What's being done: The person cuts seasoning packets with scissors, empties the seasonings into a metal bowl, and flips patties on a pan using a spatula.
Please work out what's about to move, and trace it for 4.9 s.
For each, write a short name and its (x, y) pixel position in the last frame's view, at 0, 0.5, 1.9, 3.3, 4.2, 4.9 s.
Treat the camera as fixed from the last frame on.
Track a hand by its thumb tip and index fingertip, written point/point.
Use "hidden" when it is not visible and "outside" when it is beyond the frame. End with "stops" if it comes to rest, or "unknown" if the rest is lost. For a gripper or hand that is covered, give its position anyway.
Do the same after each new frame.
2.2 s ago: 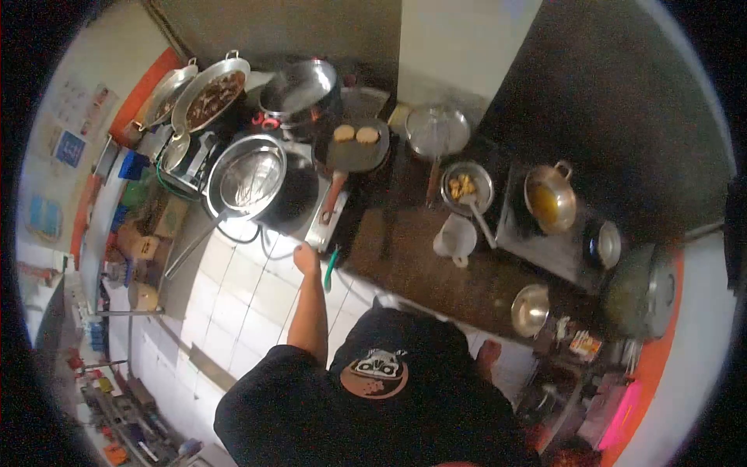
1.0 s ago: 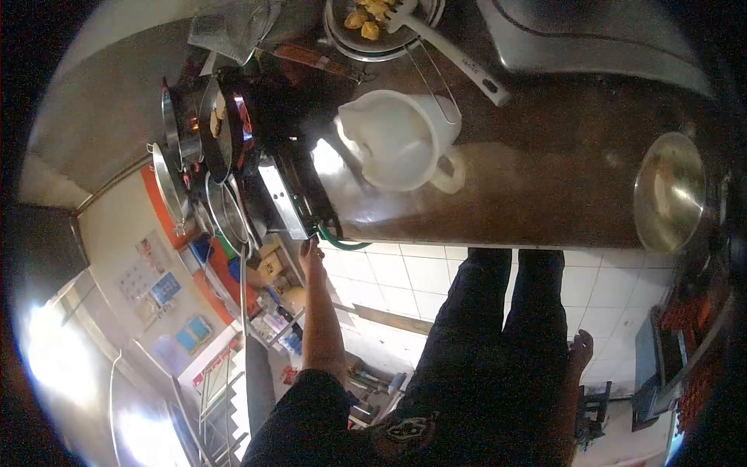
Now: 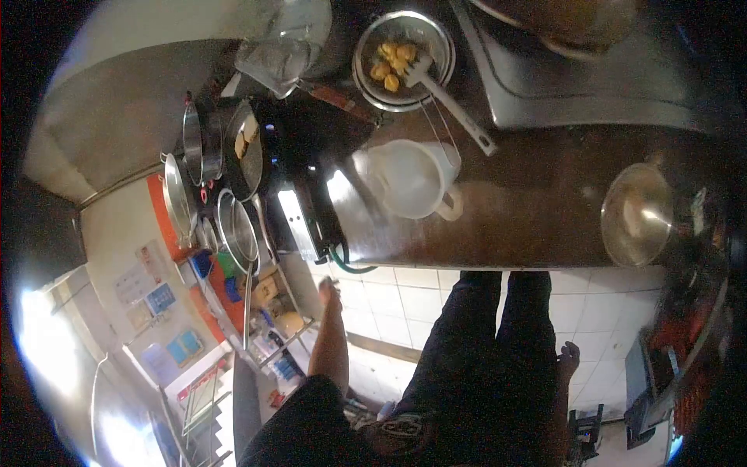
clear sauce and oil seasoning packets: (398, 278) (595, 238) hidden hidden hidden hidden
left hand: (329, 277)/(335, 278) (417, 326)/(420, 316) (719, 311)/(716, 290) unknown
right hand: (564, 347)/(566, 343) (612, 349)/(612, 341) unknown

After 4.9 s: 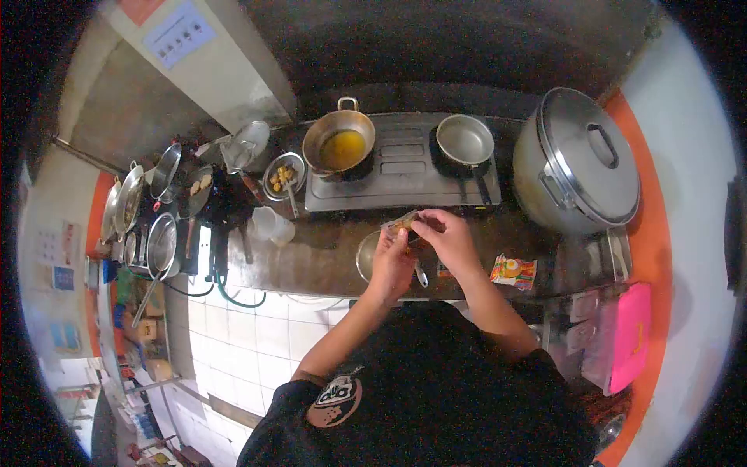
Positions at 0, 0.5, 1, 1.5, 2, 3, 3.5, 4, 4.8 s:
clear sauce and oil seasoning packets: (405, 224) (416, 228) (405, 230) (397, 220) (397, 221) (372, 222) (299, 309) (301, 338) outside
left hand: (402, 229)/(405, 219) (404, 232)/(405, 224) (383, 215)/(384, 225) (393, 237)/(396, 239) (388, 233)/(393, 242) (355, 236)/(349, 245) (294, 307)/(302, 300) (301, 350)/(303, 352) outside
right hand: (416, 226)/(423, 217) (422, 230)/(422, 222) (398, 248)/(409, 225) (413, 232)/(417, 224) (412, 231)/(417, 224) (381, 237)/(388, 232) (398, 256)/(395, 248) (358, 287)/(354, 280) outside

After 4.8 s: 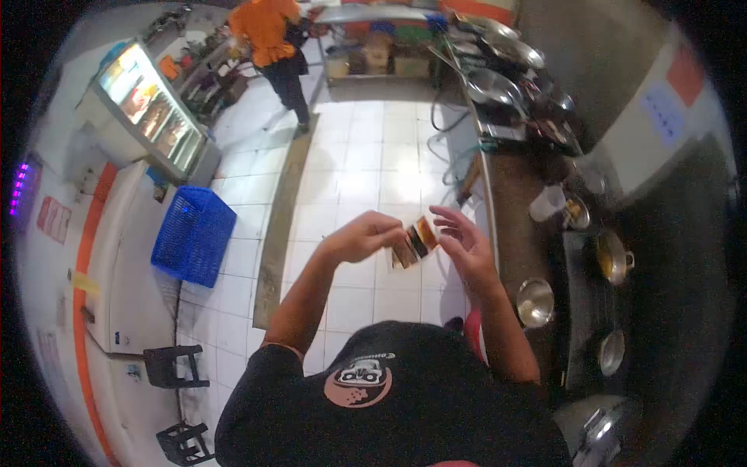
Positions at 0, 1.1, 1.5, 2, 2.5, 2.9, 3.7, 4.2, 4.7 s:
clear sauce and oil seasoning packets: (416, 242) (368, 310) (371, 315) (371, 310) (379, 309) (411, 291) (474, 270) (481, 267) (491, 272)
left hand: (405, 234)/(399, 247) (359, 304)/(352, 305) (362, 303)/(355, 302) (368, 303)/(369, 298) (376, 301)/(375, 295) (407, 282)/(404, 281) (476, 261)/(473, 259) (476, 253)/(473, 255) (487, 256)/(487, 254)
right hand: (438, 243)/(439, 213) (386, 299)/(386, 300) (388, 305)/(388, 301) (386, 301)/(387, 297) (388, 299)/(390, 296) (421, 285)/(423, 281) (492, 266)/(491, 264) (498, 263)/(498, 261) (509, 269)/(508, 266)

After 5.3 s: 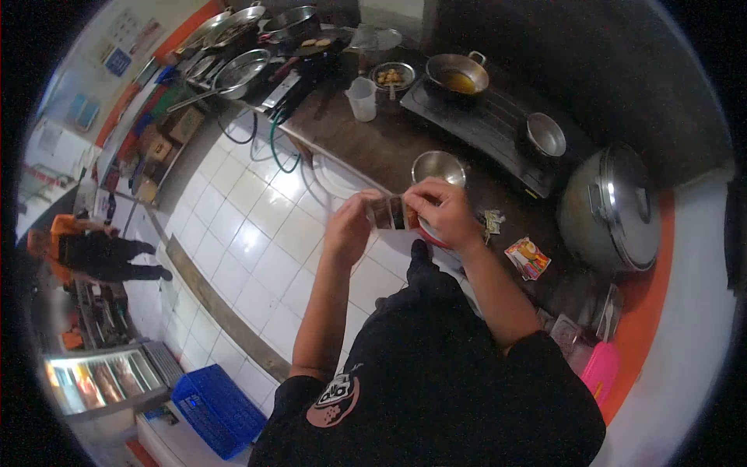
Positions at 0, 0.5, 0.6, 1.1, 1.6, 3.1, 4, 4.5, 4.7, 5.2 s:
clear sauce and oil seasoning packets: (392, 212) (467, 129) (479, 119) (494, 109) (491, 109) (510, 90) (513, 92) (518, 98) (522, 103) (536, 110)
black-handled scissors: hidden hidden hidden (519, 202) (483, 234) (554, 119) (556, 124) (557, 128) (559, 131) (566, 138)
left hand: (356, 197)/(380, 198) (472, 135)/(469, 123) (482, 123)/(479, 114) (491, 108)/(493, 105) (490, 105)/(488, 98) (512, 84)/(505, 76) (516, 88)/(509, 78) (520, 94)/(514, 86) (524, 99)/(518, 90) (538, 106)/(537, 97)
right hand: (412, 199)/(411, 197) (491, 130)/(488, 131) (501, 122)/(499, 123) (536, 175)/(534, 174) (483, 236)/(492, 237) (561, 138)/(562, 115) (564, 139)/(565, 120) (563, 141)/(566, 123) (565, 143)/(567, 126) (570, 149)/(574, 132)

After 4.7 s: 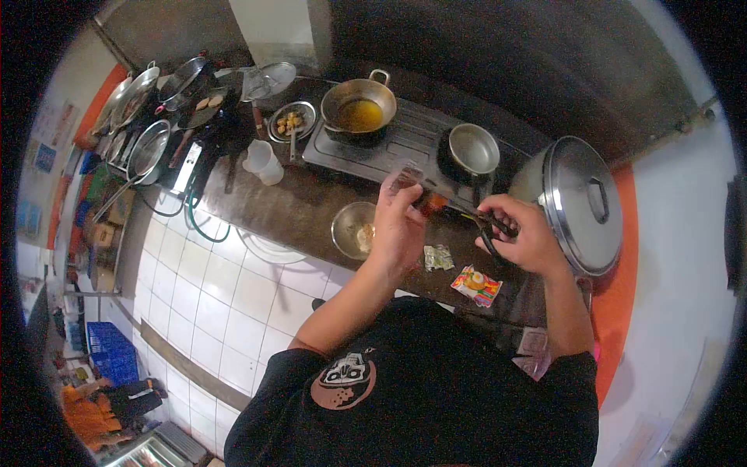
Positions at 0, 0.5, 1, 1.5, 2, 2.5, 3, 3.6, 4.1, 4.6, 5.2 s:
clear sauce and oil seasoning packets: (419, 193) (439, 201) (461, 216) (466, 238) (435, 263) (375, 241) (362, 234) (363, 234) (362, 234) (361, 234) (368, 230)
black-handled scissors: (476, 217) (487, 222) (494, 227) (482, 239) (451, 269) (432, 274) (430, 265) stops
left hand: (419, 189)/(413, 168) (441, 196)/(440, 175) (461, 209)/(460, 189) (465, 228)/(469, 211) (435, 258)/(442, 247) (373, 237)/(375, 230) (356, 236)/(355, 230) (358, 238)/(353, 236) stops
right hand: (482, 241)/(486, 212) (491, 248)/(497, 219) (500, 256)/(507, 231) (488, 263)/(494, 245) (451, 284)/(459, 275) (430, 285)/(437, 277) (370, 246)/(369, 248) (362, 242)/(362, 243) (364, 234)/(364, 238) stops

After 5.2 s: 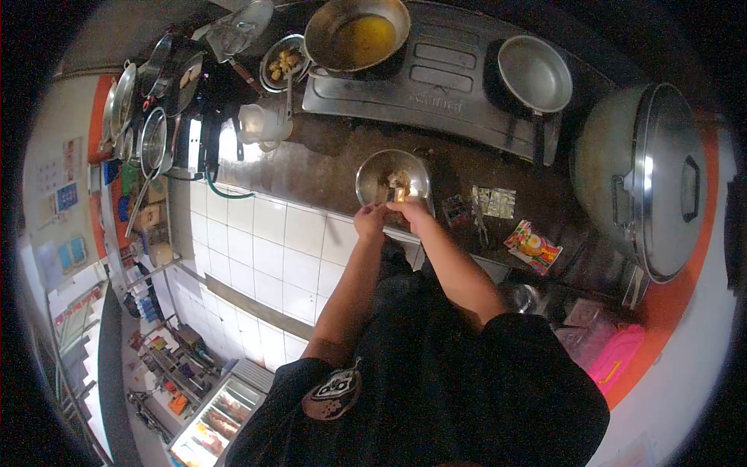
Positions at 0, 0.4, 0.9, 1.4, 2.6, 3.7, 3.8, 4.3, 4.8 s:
clear sauce and oil seasoning packets: (394, 196) (396, 197) (396, 197) (396, 198) (501, 203) (510, 207) stops
clear sauce and oil seasoning packet: (455, 209) (455, 209) (455, 209) (455, 209) (455, 209) (461, 246) (460, 246) (447, 224) (352, 257)
left hand: (383, 204)/(379, 203) (385, 207)/(382, 205) (387, 209)/(384, 208) (388, 206)/(388, 210) (346, 228)/(345, 229) (455, 241)/(453, 228) (463, 249)/(460, 240) (434, 239)/(433, 244) (353, 263)/(359, 262)
right hand: (386, 201)/(391, 203) (388, 202)/(392, 201) (391, 196)/(392, 197) (392, 196)/(397, 202) (490, 200)/(492, 202) (462, 238)/(462, 230) (467, 242)/(468, 231) (452, 249)/(447, 244) (466, 242)/(461, 226)

